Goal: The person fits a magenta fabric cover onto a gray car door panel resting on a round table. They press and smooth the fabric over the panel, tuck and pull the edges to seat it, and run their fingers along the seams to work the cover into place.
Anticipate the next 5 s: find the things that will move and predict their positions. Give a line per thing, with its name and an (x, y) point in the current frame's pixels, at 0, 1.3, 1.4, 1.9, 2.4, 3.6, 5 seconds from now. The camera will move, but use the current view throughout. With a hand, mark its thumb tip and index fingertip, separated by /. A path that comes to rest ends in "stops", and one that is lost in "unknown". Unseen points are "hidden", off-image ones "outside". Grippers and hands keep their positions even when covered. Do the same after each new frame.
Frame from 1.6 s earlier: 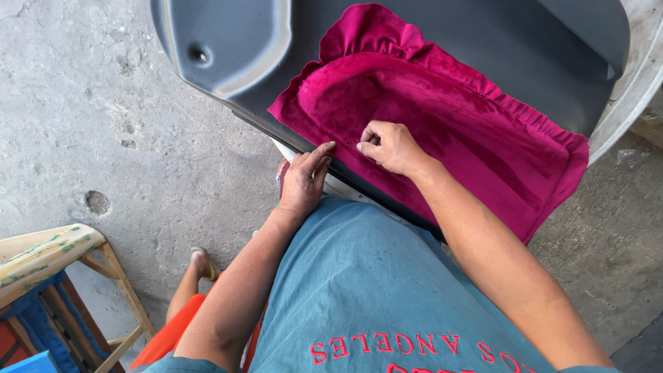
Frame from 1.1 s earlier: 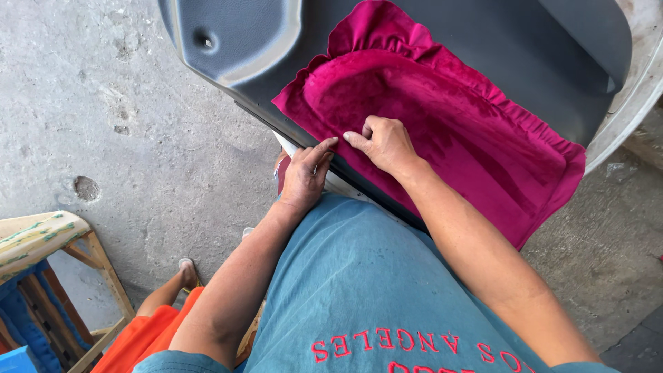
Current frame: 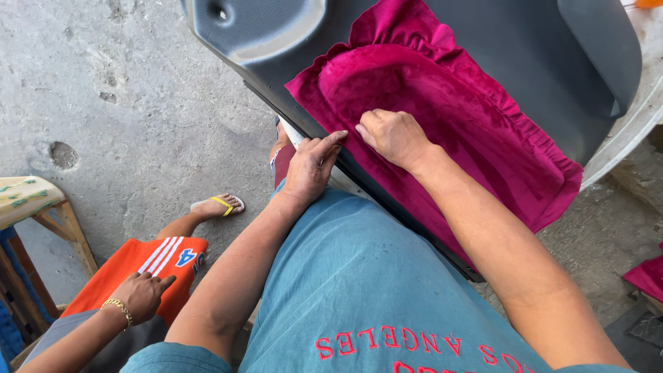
right hand: (358, 129)/(371, 129) (363, 129)/(373, 128) (359, 127)/(370, 127) (361, 128)/(370, 127) (362, 131)/(372, 130) (363, 132)/(369, 134) (388, 166)/(390, 164)

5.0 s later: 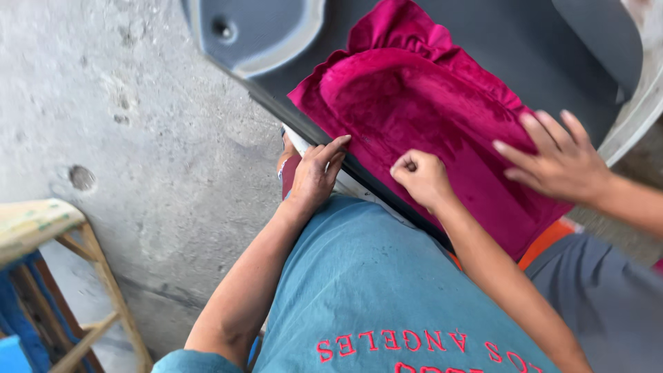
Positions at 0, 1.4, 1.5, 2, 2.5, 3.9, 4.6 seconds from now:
magenta velvet fabric cover: (435, 135) (440, 150) (442, 151) (444, 148) stops
left hand: (343, 159)/(347, 137) (364, 177)/(361, 142) (360, 177)/(358, 142) (366, 189)/(366, 145) (378, 196)/(383, 155) (362, 183)/(358, 143) (364, 182)/(362, 145)
right hand: (393, 168)/(394, 166) (410, 193)/(416, 181) stops

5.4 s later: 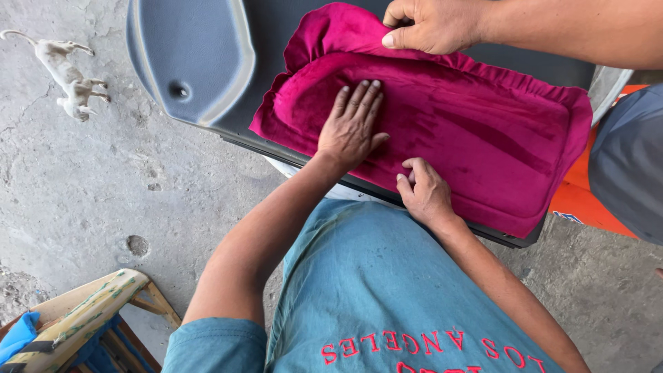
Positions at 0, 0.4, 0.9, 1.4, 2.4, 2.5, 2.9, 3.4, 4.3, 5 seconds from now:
left hand: (389, 136)/(379, 89) (364, 135)/(347, 90) (377, 133)/(356, 89) (391, 135)/(380, 93) (381, 131)/(367, 89) (375, 132)/(362, 90) (370, 134)/(351, 91) (382, 135)/(384, 98) (367, 141)/(368, 106) (397, 136)/(394, 96)
right hand: (401, 176)/(407, 165) (399, 176)/(406, 166) (399, 175)/(406, 162) (397, 175)/(405, 161) (395, 178)/(405, 165) (395, 177)/(405, 164) (394, 178)/(405, 165) (393, 143)/(402, 112) (397, 137)/(404, 111) (415, 152)/(437, 122)

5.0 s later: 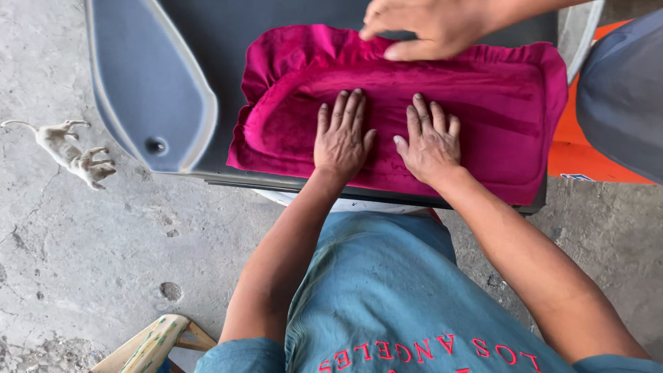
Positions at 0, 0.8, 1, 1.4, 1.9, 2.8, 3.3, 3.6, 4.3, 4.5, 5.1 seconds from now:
gray car door panel: (337, 33) (337, 33) (337, 33) (337, 33) (337, 33) (337, 33) (337, 33) (337, 33) (322, 75) (323, 80) (329, 83)
left hand: (374, 131)/(361, 94) (352, 166)/(332, 134) (353, 168)/(332, 136) (350, 170)/(329, 137) (349, 173)/(330, 140) (347, 178)/(327, 145) (316, 203)/(294, 170) (279, 228)/(265, 213) (305, 180)/(311, 192) (329, 189)/(321, 209) (323, 210)/(307, 168)
right hand: (398, 142)/(412, 107) (358, 137)/(359, 106) (342, 137)/(339, 106) (329, 135)/(317, 107) (395, 136)/(403, 103) (383, 139)/(384, 108) (495, 148)/(527, 124) (383, 202)/(391, 169) (341, 205)/(335, 168) (351, 213)/(341, 182) (356, 217)/(349, 191)

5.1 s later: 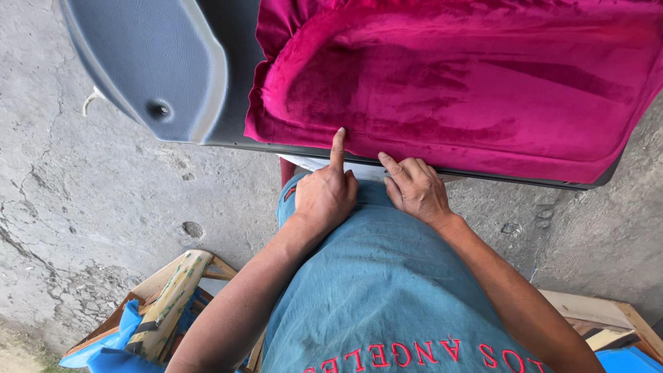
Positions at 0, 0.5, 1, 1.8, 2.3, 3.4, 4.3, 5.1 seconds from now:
magenta velvet fabric cover: (450, 81) (446, 82) (446, 81) (446, 83) (449, 80) (448, 82) (427, 63) (359, 49)
gray car door panel: (368, 12) (368, 12) (368, 12) (368, 12) (368, 12) (368, 12) outside outside
left hand: (352, 176)/(335, 127) (365, 181)/(348, 128) (360, 180)/(337, 124) (358, 181)/(341, 125) (354, 181)/(334, 126) (359, 183)/(349, 132) (360, 140)/(314, 149) (360, 108)/(302, 138)
right hand: (387, 182)/(382, 154) (386, 183)/(382, 154) (385, 183)/(382, 154) (386, 184)/(381, 155) (385, 184)/(381, 156) (385, 186)/(381, 155) (408, 175)/(394, 150) (371, 98)/(357, 102)

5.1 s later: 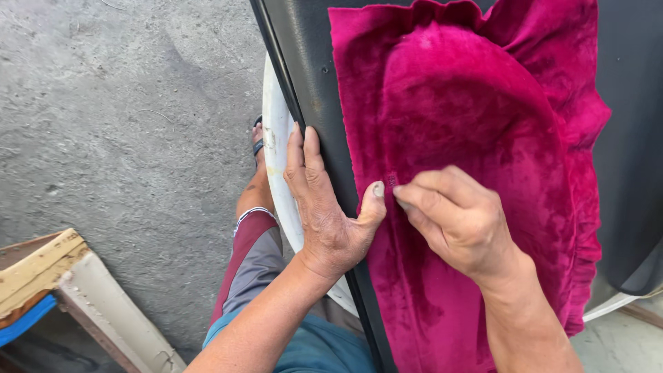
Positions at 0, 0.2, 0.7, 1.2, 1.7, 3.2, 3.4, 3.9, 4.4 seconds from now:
magenta velvet fabric cover: (471, 166) (476, 150) (477, 160) (480, 158) (484, 167) (428, 226) (433, 229) (419, 225) (417, 224)
gray car door panel: (549, 88) (557, 69) (568, 64) (570, 69) (575, 73) (532, 64) (540, 55) (524, 50) (523, 47)
left hand: (377, 186)/(306, 131) (381, 184)/(310, 130) (385, 183)/(314, 130) (384, 184)/(315, 132) (388, 189)/(318, 137) (352, 186)/(282, 120) (360, 189)/(283, 114) (346, 184)/(265, 122) (340, 187)/(271, 120)
right hand: (405, 198)/(402, 188) (405, 187)/(401, 179) (403, 191)/(398, 183) (404, 190)/(401, 183) (408, 195)/(407, 188) outside outside outside outside

